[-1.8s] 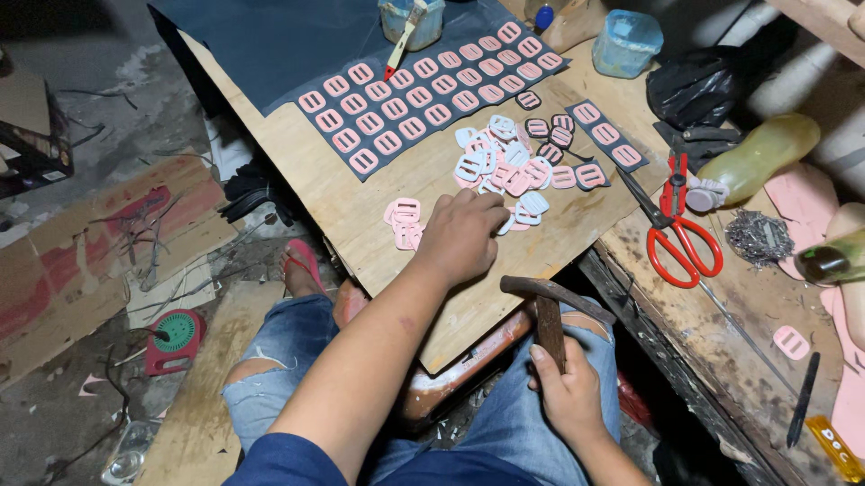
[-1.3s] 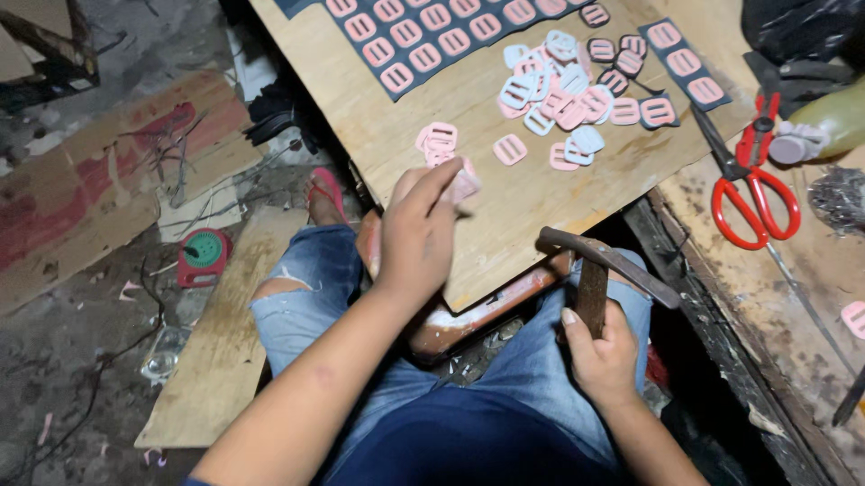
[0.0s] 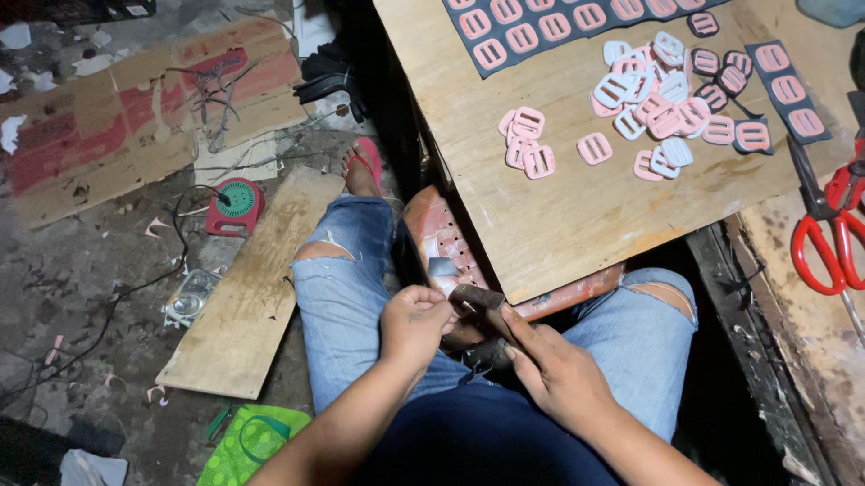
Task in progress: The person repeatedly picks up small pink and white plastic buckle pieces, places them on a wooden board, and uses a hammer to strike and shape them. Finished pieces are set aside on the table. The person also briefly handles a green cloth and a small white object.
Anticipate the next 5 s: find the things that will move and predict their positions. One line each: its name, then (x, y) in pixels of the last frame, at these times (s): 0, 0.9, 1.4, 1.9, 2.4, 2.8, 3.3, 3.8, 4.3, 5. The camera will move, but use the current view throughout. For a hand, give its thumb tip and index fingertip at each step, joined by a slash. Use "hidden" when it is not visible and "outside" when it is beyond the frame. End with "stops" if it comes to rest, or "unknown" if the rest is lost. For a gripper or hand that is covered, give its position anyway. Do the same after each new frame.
hammer with wooden handle: (503, 319) (511, 327) (494, 315) (502, 328) (586, 306) (648, 280) (649, 274) (532, 328) (499, 326) (506, 317)
pink plastic buckle: (445, 290) (443, 296) (447, 297) (447, 288) (458, 273) (527, 119) stops
pink plastic buckle: (595, 149) (595, 149) (595, 149) (595, 149) (595, 149) (595, 149) (606, 152) (442, 308) (450, 308) (443, 304)
left hand: (450, 302)/(444, 300) (442, 309)/(439, 301) (443, 304)/(438, 299) (439, 294)/(431, 291) (451, 277)/(452, 264) (548, 138)/(551, 121) (632, 146)/(643, 123) (444, 313)/(448, 304) (435, 310)/(425, 299) (439, 312)/(434, 304)
right hand: (512, 359)/(510, 308) (516, 359)/(513, 311) (517, 360)/(519, 310) (513, 360)/(511, 316) (585, 342)/(591, 313) (633, 313)/(629, 301) (636, 305)/(633, 293) (543, 365)/(550, 320) (503, 355)/(501, 313) (516, 356)/(518, 314)

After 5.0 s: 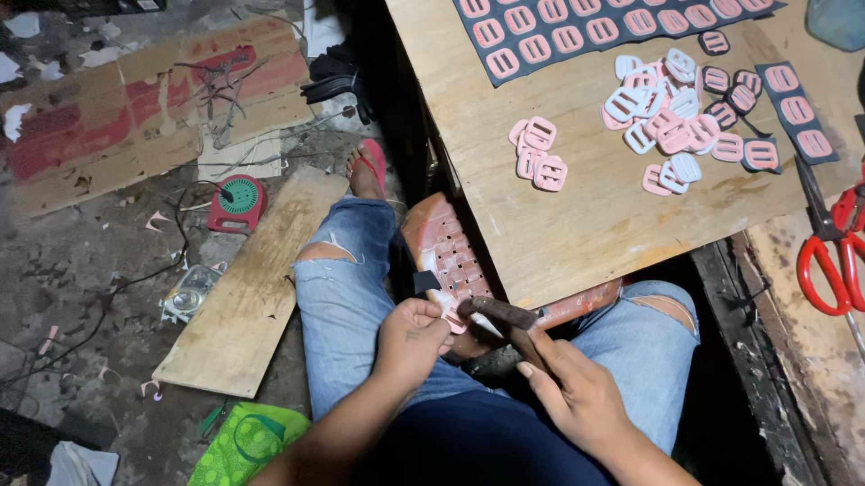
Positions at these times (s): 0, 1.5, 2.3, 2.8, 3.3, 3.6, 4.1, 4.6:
hammer with wooden handle: (515, 331) (506, 342) (651, 306) (645, 302) (637, 293) (638, 293) (635, 279) (651, 261)
pink plastic buckle: (449, 313) (443, 310) (494, 268) (560, 158) stops
left hand: (446, 322)/(441, 314) (439, 317)/(432, 303) (487, 272)/(488, 262) (557, 170)/(548, 142) unknown
right hand: (524, 370)/(528, 328) (516, 373)/(515, 335) (637, 341)/(633, 333) (635, 338)/(634, 323) (626, 325)/(624, 314) (626, 325)/(625, 313) (631, 317)/(629, 303) (656, 303)/(693, 283)

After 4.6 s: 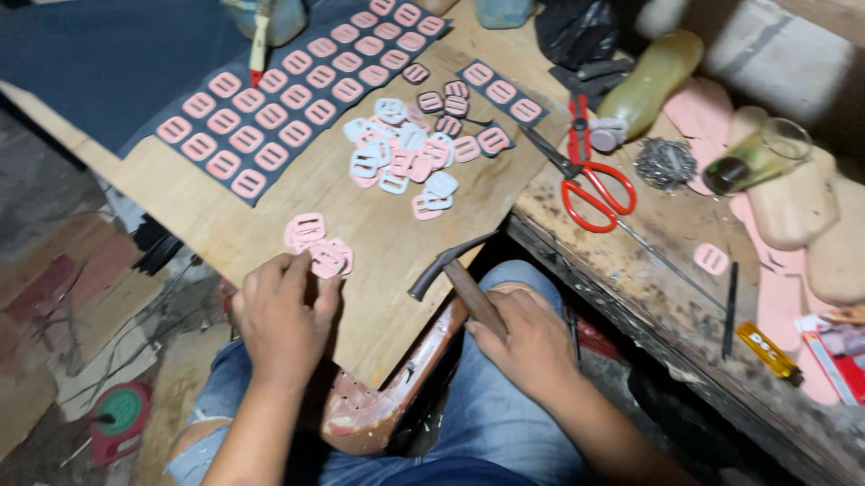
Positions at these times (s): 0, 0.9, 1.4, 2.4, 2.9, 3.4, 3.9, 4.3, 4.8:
pink plastic buckle: hidden (456, 385) (389, 394) (419, 353) (384, 359) (383, 363) (375, 363) (383, 365) (385, 369)
pink and white plastic buckle: (711, 258) (711, 258) (699, 260) (435, 373) (407, 381) (407, 388) (408, 390) stops
left hand: (333, 282)/(306, 256) (441, 389)/(443, 374) (379, 400)/(384, 386) (411, 375)/(414, 343) (389, 394)/(372, 345) (390, 403)/(371, 354) (387, 396)/(363, 352) (391, 396)/(371, 355) (392, 397)/(377, 358)
right hand: (474, 327)/(488, 295) (468, 389)/(463, 379) (704, 265)/(715, 246) (466, 390)/(462, 377) (449, 379)/(445, 353) (438, 389)/(435, 373) stops

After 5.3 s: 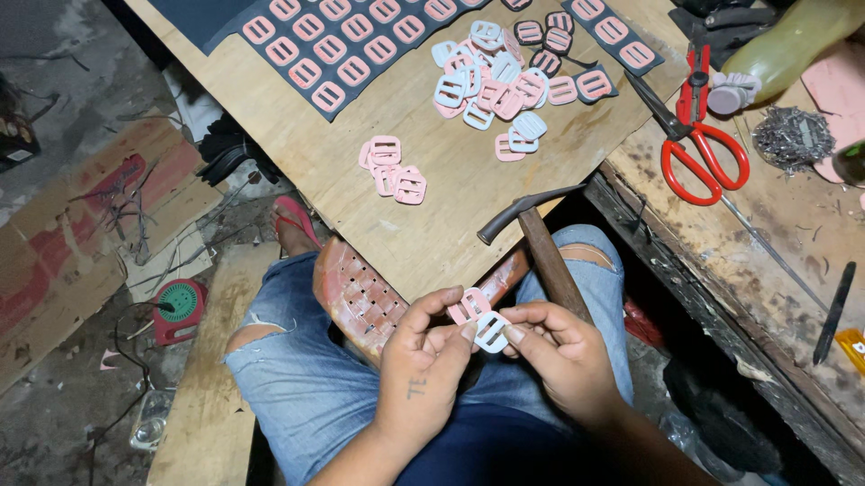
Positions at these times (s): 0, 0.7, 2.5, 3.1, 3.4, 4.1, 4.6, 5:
left hand: (469, 333)/(461, 294) (464, 326)/(460, 296) outside outside outside unknown
right hand: (514, 335)/(503, 318) (525, 329)/(522, 317) (444, 264)/(448, 256) (383, 300)/(393, 289) (324, 368)/(321, 353) outside (384, 416)/(361, 406) (465, 339)/(458, 280)

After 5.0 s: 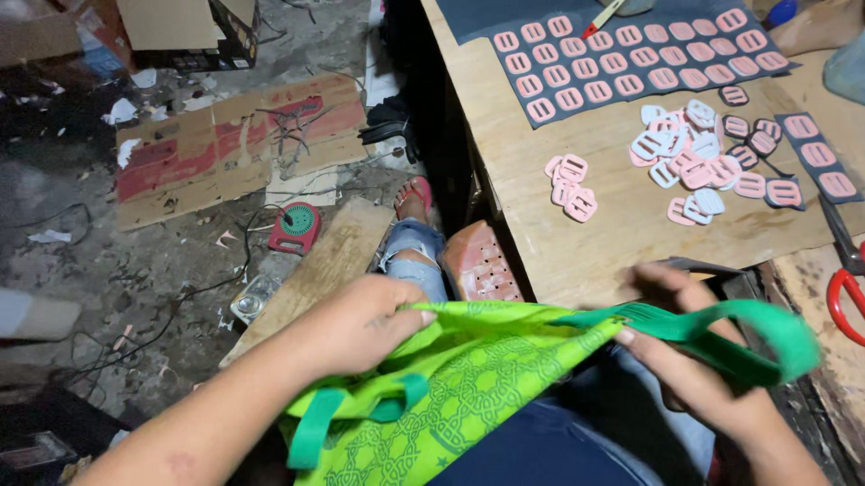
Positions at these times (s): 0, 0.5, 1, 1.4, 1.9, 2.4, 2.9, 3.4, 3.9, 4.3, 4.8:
pink plastic buckle: hidden hidden hidden hidden (442, 331) (443, 327) (444, 323) (445, 319) (479, 320) (477, 331) (505, 345)
green patterned cloth bag: (439, 385) (432, 400) (392, 342) (391, 343) (402, 360) (394, 366) (386, 353) (335, 390) (265, 470) (309, 431) (309, 431)
left hand: (429, 320)/(416, 327) (494, 278)/(479, 292) (533, 291)/(521, 307) (519, 299)/(513, 308) (403, 283)/(410, 284) (410, 300)/(417, 283) (395, 306)/(403, 288) (357, 408)/(359, 383) outside/(245, 485) (338, 384)/(337, 381) (493, 348)/(499, 335)
right hand: (630, 332)/(645, 284) (492, 485)/(435, 425) (411, 366)/(392, 346) (405, 369)/(391, 354) (470, 348)/(466, 332) (447, 361)/(430, 339) (456, 348)/(444, 327) (461, 355)/(442, 312) (492, 324)/(483, 308) (492, 335)/(489, 331) (508, 368)/(515, 337)

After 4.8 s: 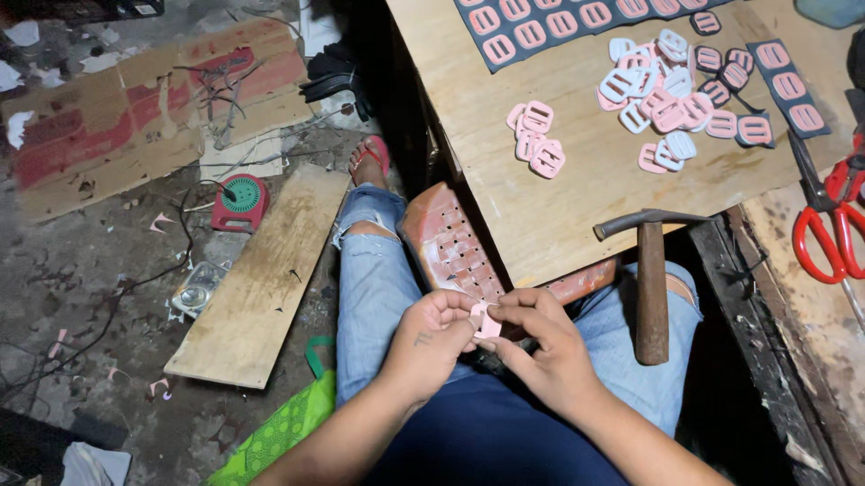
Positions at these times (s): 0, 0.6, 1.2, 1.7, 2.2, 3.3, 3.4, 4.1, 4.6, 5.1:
hammer with wooden handle: (651, 261) (651, 261) (537, 312) (518, 324) (515, 313) (447, 233) (447, 237) (446, 255) (490, 254) (605, 254)
pink plastic buckle: (485, 320) (455, 307) (463, 301) (462, 297) (472, 305) (413, 219) (409, 220) (407, 227) (427, 206) (547, 161)
left hand: (473, 323)/(478, 307) (442, 311)/(442, 301) (456, 310)/(448, 306) (457, 308)/(450, 306) (462, 302)/(450, 303) (412, 217)/(408, 205) (411, 220)/(413, 205) (405, 223)/(403, 221) (418, 205)/(415, 197) (478, 138)/(459, 117)
right hand: (491, 346)/(496, 312) (577, 322)/(595, 298) (546, 353)/(553, 316) (517, 349)/(526, 322) (505, 340)/(515, 306) (454, 285)/(466, 229) (451, 287)/(462, 229) (450, 300)/(457, 249) (494, 309)/(497, 266) (574, 311)/(583, 283)

